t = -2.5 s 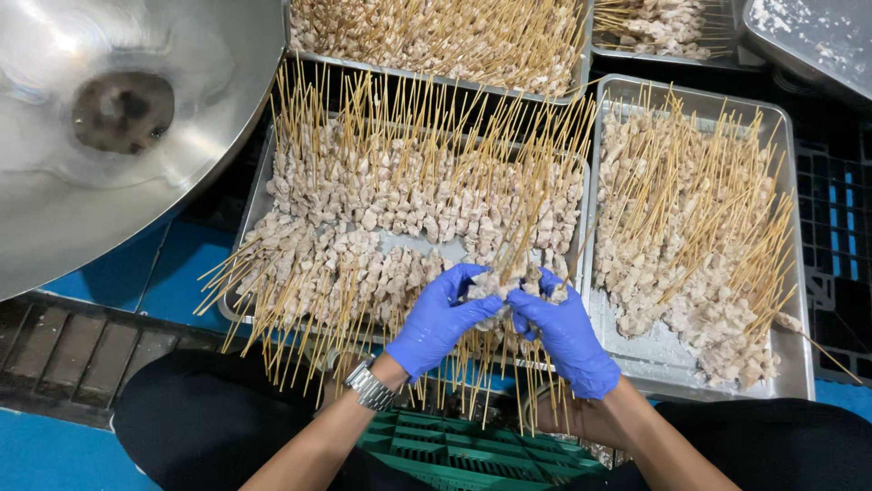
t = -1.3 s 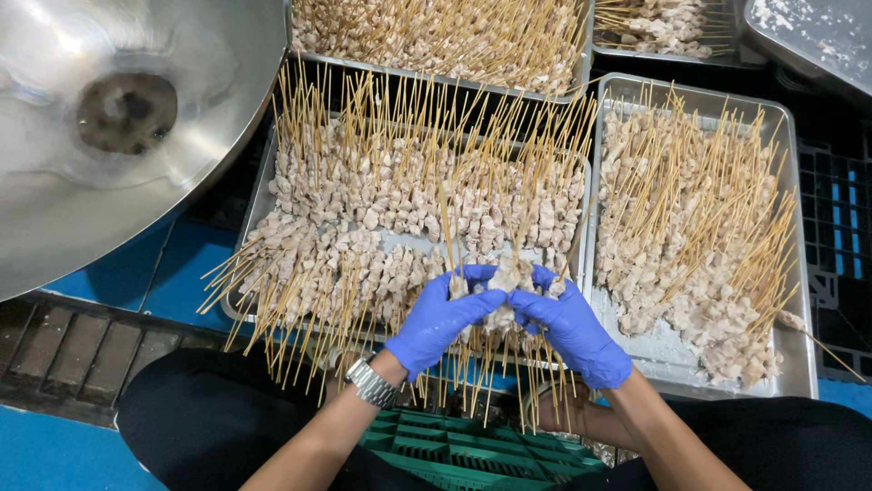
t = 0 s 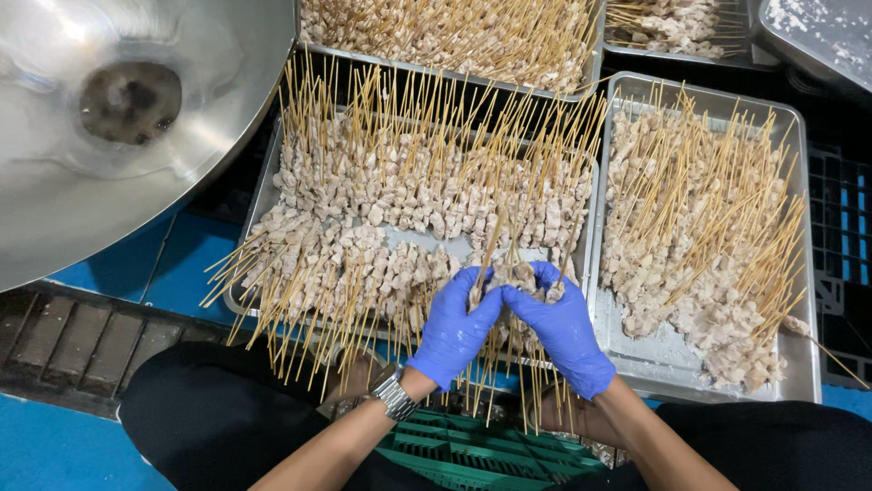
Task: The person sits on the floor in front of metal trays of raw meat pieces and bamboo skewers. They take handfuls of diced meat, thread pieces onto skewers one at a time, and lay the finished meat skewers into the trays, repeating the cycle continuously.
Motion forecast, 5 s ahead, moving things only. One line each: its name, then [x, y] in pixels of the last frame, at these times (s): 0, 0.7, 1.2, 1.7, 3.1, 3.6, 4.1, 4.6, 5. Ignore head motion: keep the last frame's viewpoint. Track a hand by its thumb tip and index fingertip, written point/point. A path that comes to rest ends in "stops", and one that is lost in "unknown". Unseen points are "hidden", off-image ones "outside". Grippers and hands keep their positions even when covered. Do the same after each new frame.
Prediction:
small bunch of meat skewers: [496, 278] [491, 281] [492, 279] [487, 276] [261, 203] [266, 200] [326, 197] [394, 226] [388, 223]
bamboo skewer of floured meat: [556, 289] [567, 280] [564, 280] [529, 291] [427, 267] hidden hidden hidden hidden
left hand: [498, 291]/[490, 274] [507, 306]/[497, 265] [504, 302]/[500, 267] [495, 293]/[493, 264] [274, 177]/[295, 159] [289, 173]/[307, 155] [348, 197]/[357, 208] [409, 227]/[392, 217] [399, 222]/[389, 214]
right hand: [507, 294]/[514, 276] [526, 276]/[532, 265] [530, 285]/[531, 267] [546, 272]/[532, 264] [410, 276]/[398, 246] [412, 274]/[413, 253] [427, 297]/[411, 286] [457, 269]/[443, 260] [472, 256]/[461, 247]

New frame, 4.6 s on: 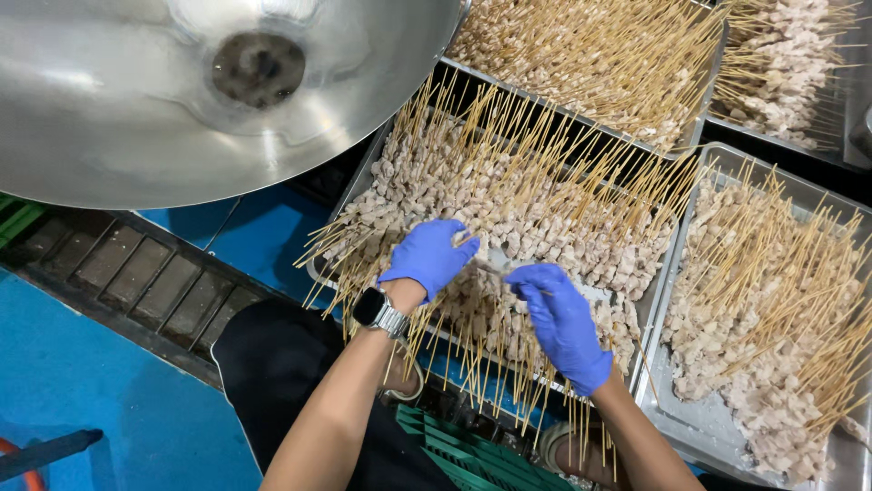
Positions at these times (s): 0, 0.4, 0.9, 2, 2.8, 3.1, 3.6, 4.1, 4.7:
small bunch of meat skewers: [461, 237] [459, 233] [455, 231] [406, 211] [410, 209] [410, 209] [405, 204] [393, 200] [393, 201]
left hand: [477, 242]/[459, 228] [471, 234]/[461, 224] [469, 231]/[457, 218] [429, 213]/[428, 210] [434, 211]/[436, 209] [436, 211]/[438, 206] [431, 204]/[435, 204] [388, 166]/[424, 156] [386, 165]/[422, 160]
right hand: [523, 292]/[511, 280] [540, 284]/[529, 272] [480, 306]/[469, 292] [467, 251]/[458, 240] [482, 245]/[472, 239] [479, 239]/[473, 234] [480, 239]/[471, 233] [496, 255]/[503, 255] [488, 248]/[487, 250]

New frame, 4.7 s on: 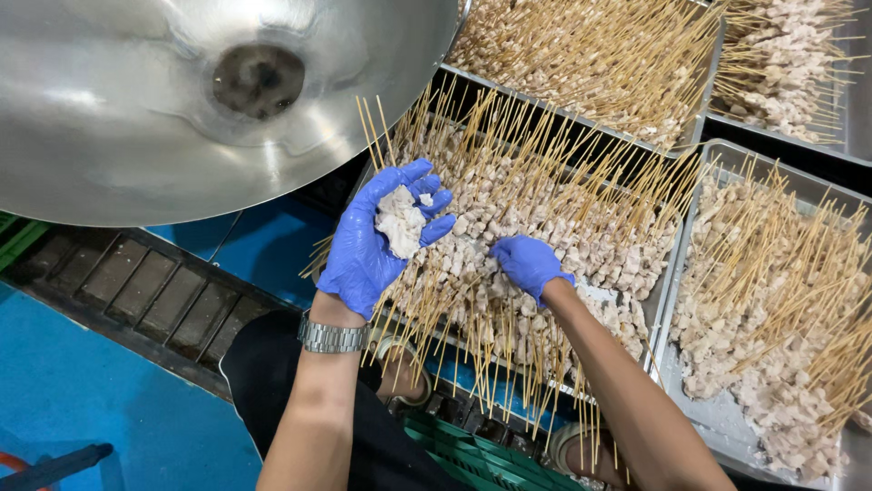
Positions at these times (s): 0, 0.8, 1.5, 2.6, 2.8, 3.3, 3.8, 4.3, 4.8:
small bunch of meat skewers: [396, 209] [397, 207] [435, 222] [566, 297] [566, 297] [561, 299] [563, 305] [562, 306] [512, 254]
left hand: [388, 173]/[425, 166] [388, 170]/[424, 165] [425, 194]/[453, 179] [558, 325]/[560, 305] [559, 322]/[559, 299] [558, 325]/[556, 296] [561, 337]/[550, 305] [565, 332]/[568, 311] [515, 262]/[515, 251]
right hand: [491, 250]/[490, 252] [482, 262]/[487, 257] [486, 258]/[478, 244] [572, 320]/[574, 302] [578, 316]/[576, 300] [578, 311]/[575, 298] [572, 314]/[568, 301] [582, 313]/[574, 299] [600, 276]/[577, 286]

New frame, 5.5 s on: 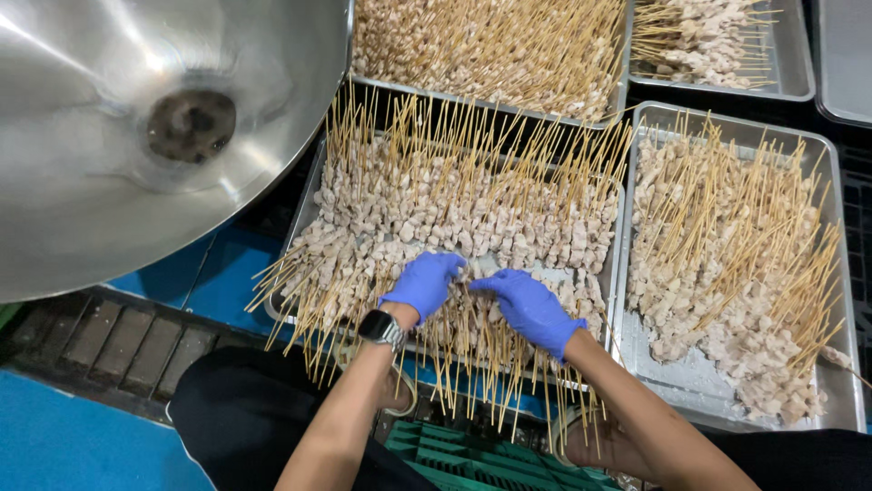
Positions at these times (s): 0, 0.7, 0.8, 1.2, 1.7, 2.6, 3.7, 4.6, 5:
bamboo skewer of floured meat: hidden hidden hidden hidden [665, 324] [678, 333] [640, 306] [597, 288] [604, 307]
left hand: [443, 275]/[462, 264] [451, 268]/[443, 268] [440, 275]/[436, 269] [447, 269]/[445, 243] [577, 327]/[579, 295] [626, 333]/[635, 326] [634, 315]/[637, 304] [594, 300]/[599, 294] [616, 323]/[608, 319]
right hand: [499, 295]/[475, 284] [550, 286]/[540, 263] [631, 277]/[626, 258] [668, 342]/[653, 328] [669, 305]/[668, 304] [718, 315]/[694, 310] [659, 328]/[656, 328] [675, 317]/[671, 315] [686, 292]/[698, 287]

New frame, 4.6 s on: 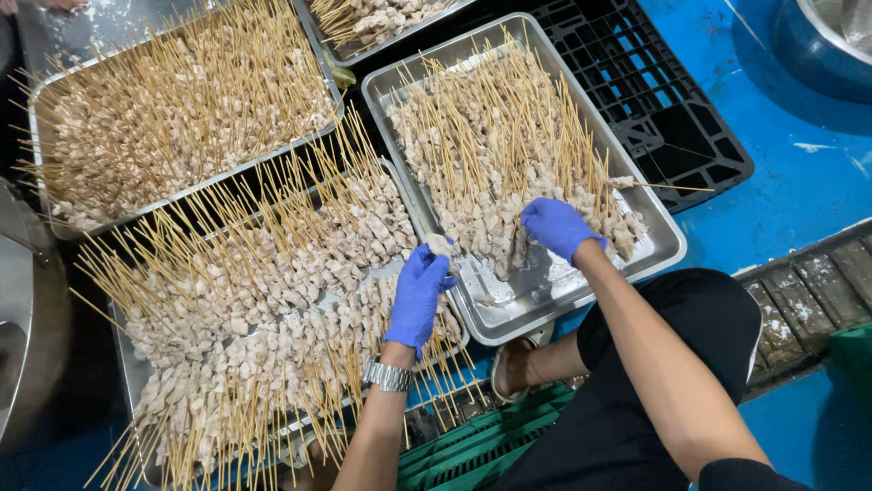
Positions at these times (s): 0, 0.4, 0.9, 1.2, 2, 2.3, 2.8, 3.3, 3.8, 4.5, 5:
bamboo skewer of floured meat: [440, 245] [460, 253] [466, 255] [469, 255] [474, 254] hidden hidden hidden hidden hidden hidden
bamboo skewer of floured meat: hidden hidden hidden [524, 203] [513, 239] [500, 248] [517, 235] [514, 226] [412, 245] hidden hidden
left hand: [442, 257]/[447, 247] [473, 260]/[472, 259] [478, 260]/[476, 256] [481, 261]/[478, 259] [480, 258]/[471, 246] [491, 266]/[494, 251] [524, 250]/[515, 238] [522, 239]/[512, 231] [403, 223]/[404, 229] [400, 264]/[394, 248] [411, 267]/[407, 250]
right hand: [522, 218]/[523, 216] [510, 195]/[519, 183] [518, 178]/[520, 163] [518, 174]/[517, 168] [515, 217]/[511, 217] [496, 229]/[487, 223] [515, 215]/[520, 201] [511, 215]/[522, 217] [420, 257]/[413, 243] [466, 231]/[457, 215] [486, 214]/[482, 197]

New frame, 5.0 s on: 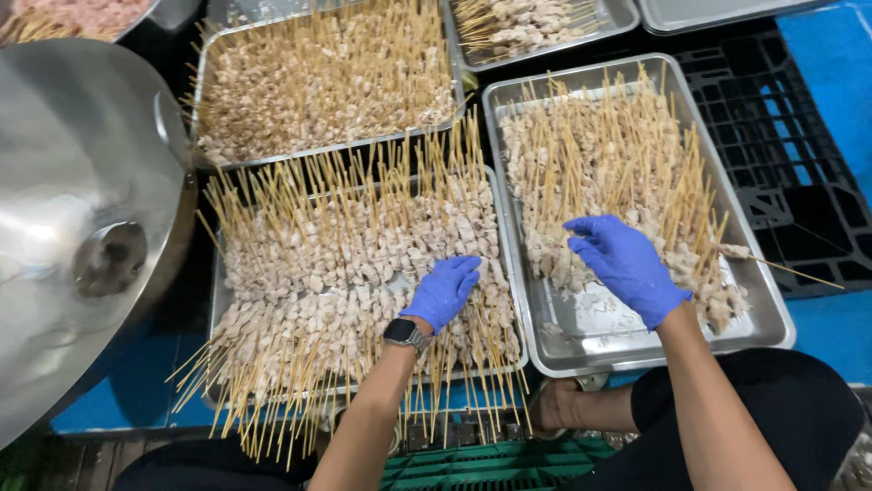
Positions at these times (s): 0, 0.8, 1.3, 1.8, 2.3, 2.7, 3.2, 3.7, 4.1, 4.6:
bamboo skewer of floured meat: hidden hidden hidden hidden [589, 245] [583, 252] [573, 266] [536, 274] [543, 289] [546, 292]
left hand: [477, 276]/[477, 259] [479, 279]/[472, 278] [473, 274]/[470, 266] [485, 268]/[486, 253] [518, 260]/[518, 244] [529, 262]/[529, 245] [556, 282]/[560, 263] [543, 281]/[542, 274] [546, 274]/[547, 277] [549, 277]/[550, 279]
right hand: [573, 245]/[571, 228] [586, 241]/[588, 224] [596, 229]/[599, 219] [588, 218]/[588, 206] [587, 215]/[595, 213] [590, 237]/[586, 240] [579, 258]/[576, 256] [549, 280]/[545, 264] [675, 257]/[699, 260] [684, 235]/[690, 248]

